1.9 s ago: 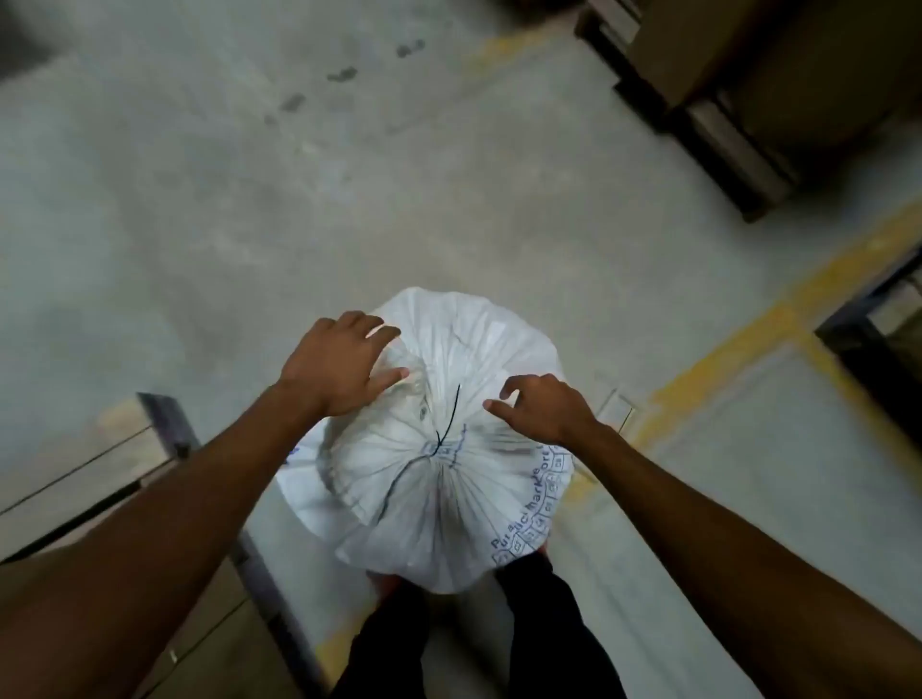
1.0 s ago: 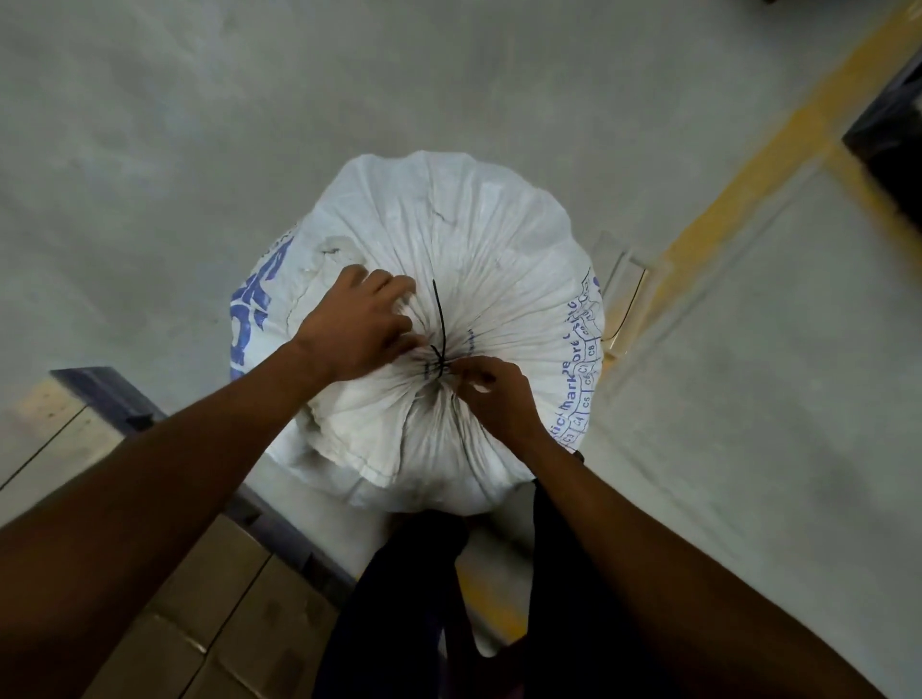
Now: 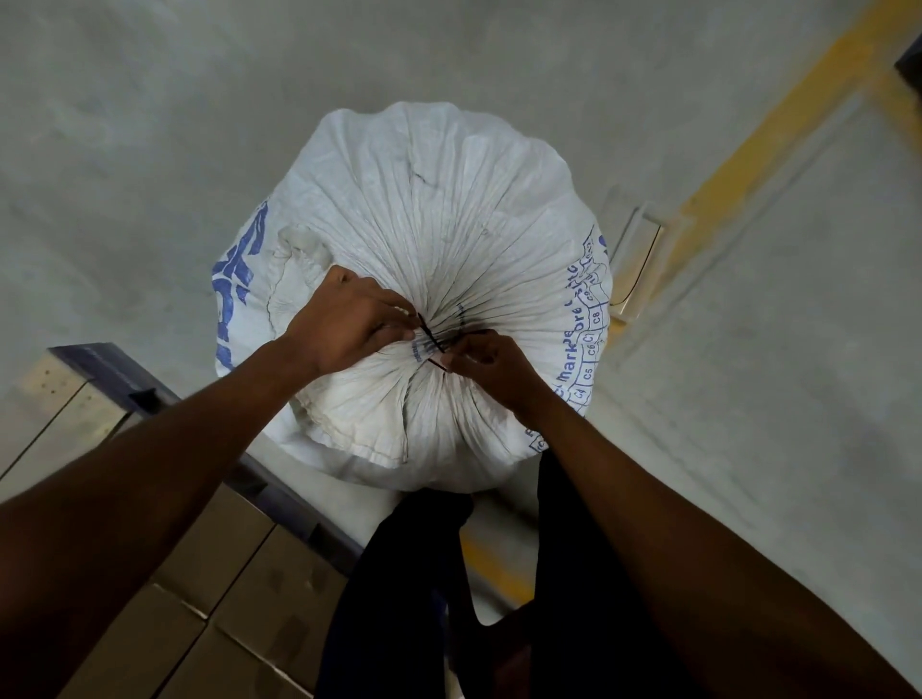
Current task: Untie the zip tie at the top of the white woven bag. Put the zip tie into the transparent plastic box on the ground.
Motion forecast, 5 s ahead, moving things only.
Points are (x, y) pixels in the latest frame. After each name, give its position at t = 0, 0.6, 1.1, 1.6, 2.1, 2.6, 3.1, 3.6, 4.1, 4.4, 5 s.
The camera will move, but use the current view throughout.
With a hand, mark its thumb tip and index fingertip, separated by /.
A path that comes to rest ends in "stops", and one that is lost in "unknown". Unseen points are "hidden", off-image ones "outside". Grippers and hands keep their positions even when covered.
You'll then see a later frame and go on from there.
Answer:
black zip tie: (436, 346) (450, 357) (429, 373) (417, 306) (416, 291) (465, 259) (567, 282) (692, 287) (636, 290) (623, 293) (619, 302)
left hand: (411, 326)/(415, 327) (427, 322)/(421, 316) (428, 286)/(424, 296) (414, 249)/(410, 258) (405, 227)/(402, 234) (415, 205)/(413, 214) (528, 243)/(513, 250) (696, 233)/(679, 243) (643, 257)/(633, 258) (627, 267)/(617, 266) (632, 275)/(657, 216)
right hand: (442, 364)/(448, 368) (461, 370)/(461, 368) (470, 344)/(467, 342) (430, 290)/(424, 288) (423, 290)/(422, 292) (490, 276)/(483, 268) (625, 236)/(620, 227) (729, 261)/(720, 255) (658, 265)/(653, 261) (645, 275)/(642, 276) (653, 303)/(683, 250)

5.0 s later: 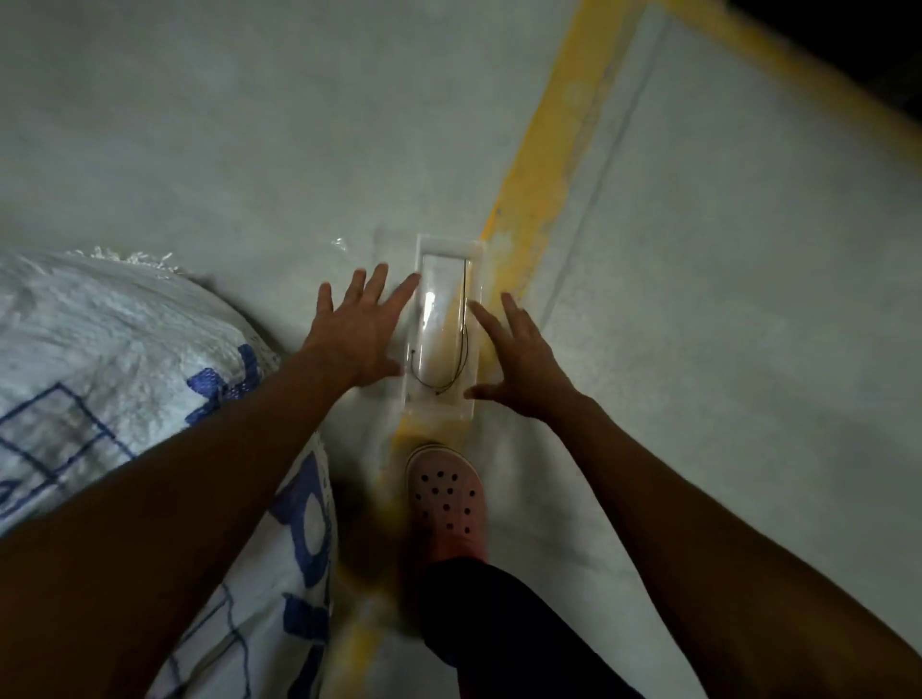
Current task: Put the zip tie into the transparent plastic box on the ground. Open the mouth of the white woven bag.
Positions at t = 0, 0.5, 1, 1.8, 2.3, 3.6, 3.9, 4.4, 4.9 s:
white woven bag with blue print: (144, 461) (144, 461) (144, 461) (144, 461) (152, 462) (143, 455) (163, 455) (157, 474) (163, 476)
left hand: (410, 367)/(410, 266) (241, 246)/outside unknown
right hand: (464, 397)/(476, 301) (298, 241)/(257, 23) unknown

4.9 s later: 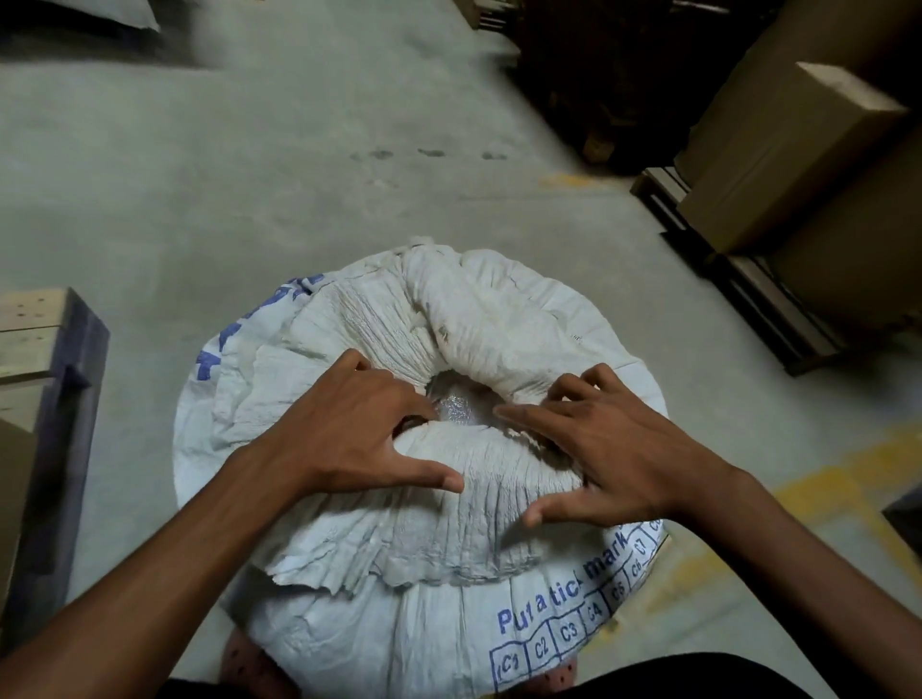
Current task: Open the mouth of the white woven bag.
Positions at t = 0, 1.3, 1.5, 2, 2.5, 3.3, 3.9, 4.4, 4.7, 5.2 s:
white woven bag with blue print: (421, 473) (424, 484) (423, 482) (426, 467) (430, 456) (420, 453) (427, 471) (423, 468) (426, 474) (422, 489)
left hand: (468, 479)/(431, 432) (412, 489)/(391, 474) (427, 436)/(393, 430) (441, 367)/(390, 353) (405, 226)/(347, 265) (388, 282)/(343, 307) (404, 265)/(352, 319) (385, 324)/(307, 331) (407, 355)/(345, 372) (346, 398)/(283, 355)
right hand: (518, 508)/(508, 417) (546, 527)/(521, 434) (538, 423)/(542, 350) (494, 353)/(531, 372) (537, 264)/(562, 312) (540, 292)/(589, 292) (603, 271)/(537, 308) (566, 337)/(620, 333) (563, 387)/(553, 412) (655, 367)/(591, 393)

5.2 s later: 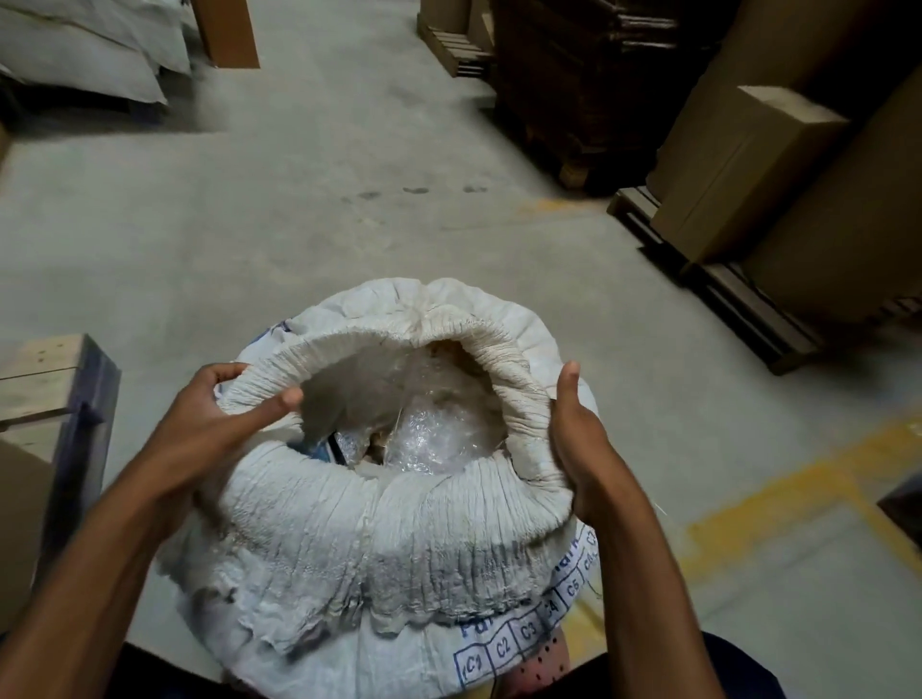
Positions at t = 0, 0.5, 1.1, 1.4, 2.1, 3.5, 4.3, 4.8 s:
white woven bag with blue print: (392, 487) (382, 485) (386, 485) (393, 489) (414, 489) (403, 424) (390, 447) (402, 464)
left hand: (299, 394)/(257, 368) (331, 405)/(262, 363) (329, 427)/(353, 472) (359, 462)/(348, 511) (382, 526)/(306, 561) (369, 308)/(351, 231) (373, 407)/(371, 472) (365, 480)/(297, 517)
right hand: (569, 358)/(531, 388) (570, 367)/(563, 372) (473, 428)/(479, 473) (505, 451)/(525, 518) (519, 508)/(555, 571) (487, 280)/(481, 233) (489, 407)/(488, 469) (493, 471)/(552, 518)

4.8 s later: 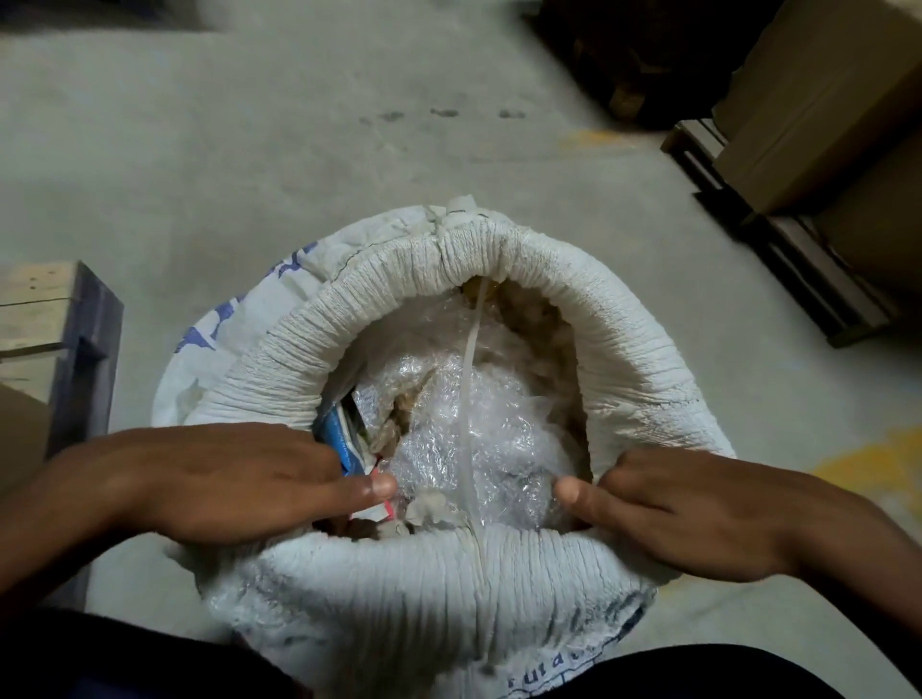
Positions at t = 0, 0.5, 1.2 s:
white woven bag with blue print: (436, 458) (444, 468) (438, 433)
left hand: (388, 475)/(302, 517) (380, 481)/(366, 494) (436, 412)/(435, 352)
right hand: (570, 493)/(626, 539) (574, 532)/(667, 557) (540, 429)/(508, 382)

